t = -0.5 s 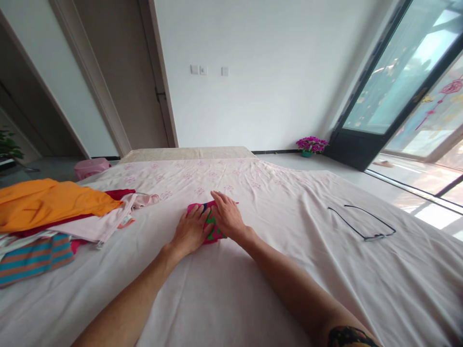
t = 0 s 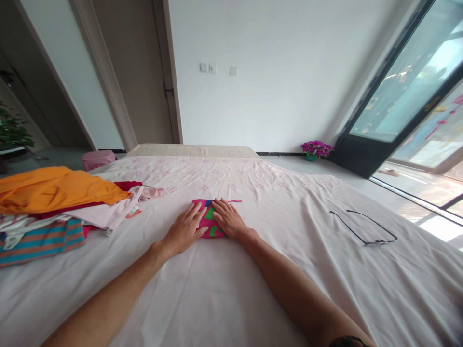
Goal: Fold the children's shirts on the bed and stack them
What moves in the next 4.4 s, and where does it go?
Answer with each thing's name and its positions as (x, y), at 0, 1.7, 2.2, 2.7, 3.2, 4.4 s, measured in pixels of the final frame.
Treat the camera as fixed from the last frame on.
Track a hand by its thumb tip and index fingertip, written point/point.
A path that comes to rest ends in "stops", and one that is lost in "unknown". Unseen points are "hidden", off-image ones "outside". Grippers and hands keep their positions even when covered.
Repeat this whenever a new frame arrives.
pink printed shirt: (208, 219) (206, 218) (203, 206) (195, 214) (192, 216) (191, 218)
left hand: (206, 228)/(206, 209) (200, 218)/(200, 212) (184, 210)/(189, 211) (192, 222)/(197, 215) (193, 218)/(200, 213) (188, 219)/(185, 204)
right hand: (213, 215)/(212, 203) (219, 211)/(222, 200) (219, 208)/(215, 196) (225, 216)/(216, 212) (218, 220)/(210, 214) (213, 210)/(210, 197)

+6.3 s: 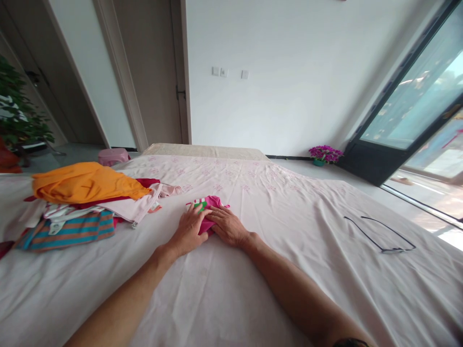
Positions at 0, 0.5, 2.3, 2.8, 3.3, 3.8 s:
pink printed shirt: (208, 215) (208, 214) (262, 182) (265, 185) stops
left hand: (203, 230)/(210, 211) (200, 227)/(208, 208) (186, 209)/(188, 205) (189, 209)/(191, 206) (189, 210)/(191, 207) (190, 211)/(193, 211)
right hand: (212, 226)/(202, 216) (207, 240)/(202, 214) (265, 187)/(265, 181) unknown

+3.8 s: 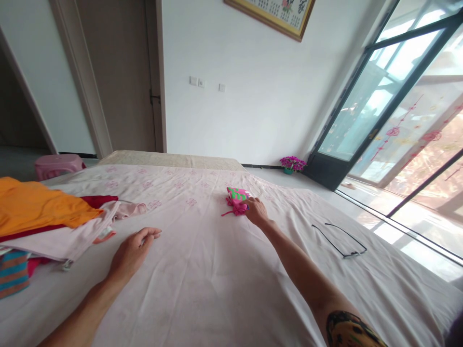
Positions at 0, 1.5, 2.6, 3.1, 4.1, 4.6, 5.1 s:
orange shirt: (31, 207) (31, 207) (31, 207) (31, 207) (31, 207) outside outside
left hand: (153, 235)/(158, 234) (154, 236)/(160, 235) (155, 238)/(160, 235) (155, 238)/(161, 235) (138, 234)/(148, 221) unknown
right hand: (248, 210)/(240, 205) (248, 202)/(243, 198) (231, 199)/(229, 194) (235, 200)/(236, 193) (223, 220)/(224, 211) (224, 225)/(222, 216) (224, 226)/(222, 216)

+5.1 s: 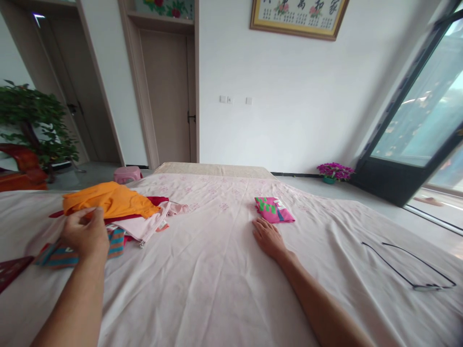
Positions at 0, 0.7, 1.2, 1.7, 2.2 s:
orange shirt: (109, 201) (189, 230) (190, 234) (194, 235) (195, 235)
left hand: (104, 207)/(104, 205) (203, 231)/(209, 228) (175, 229)/(180, 223) (174, 222)/(176, 219) (177, 225)/(177, 223)

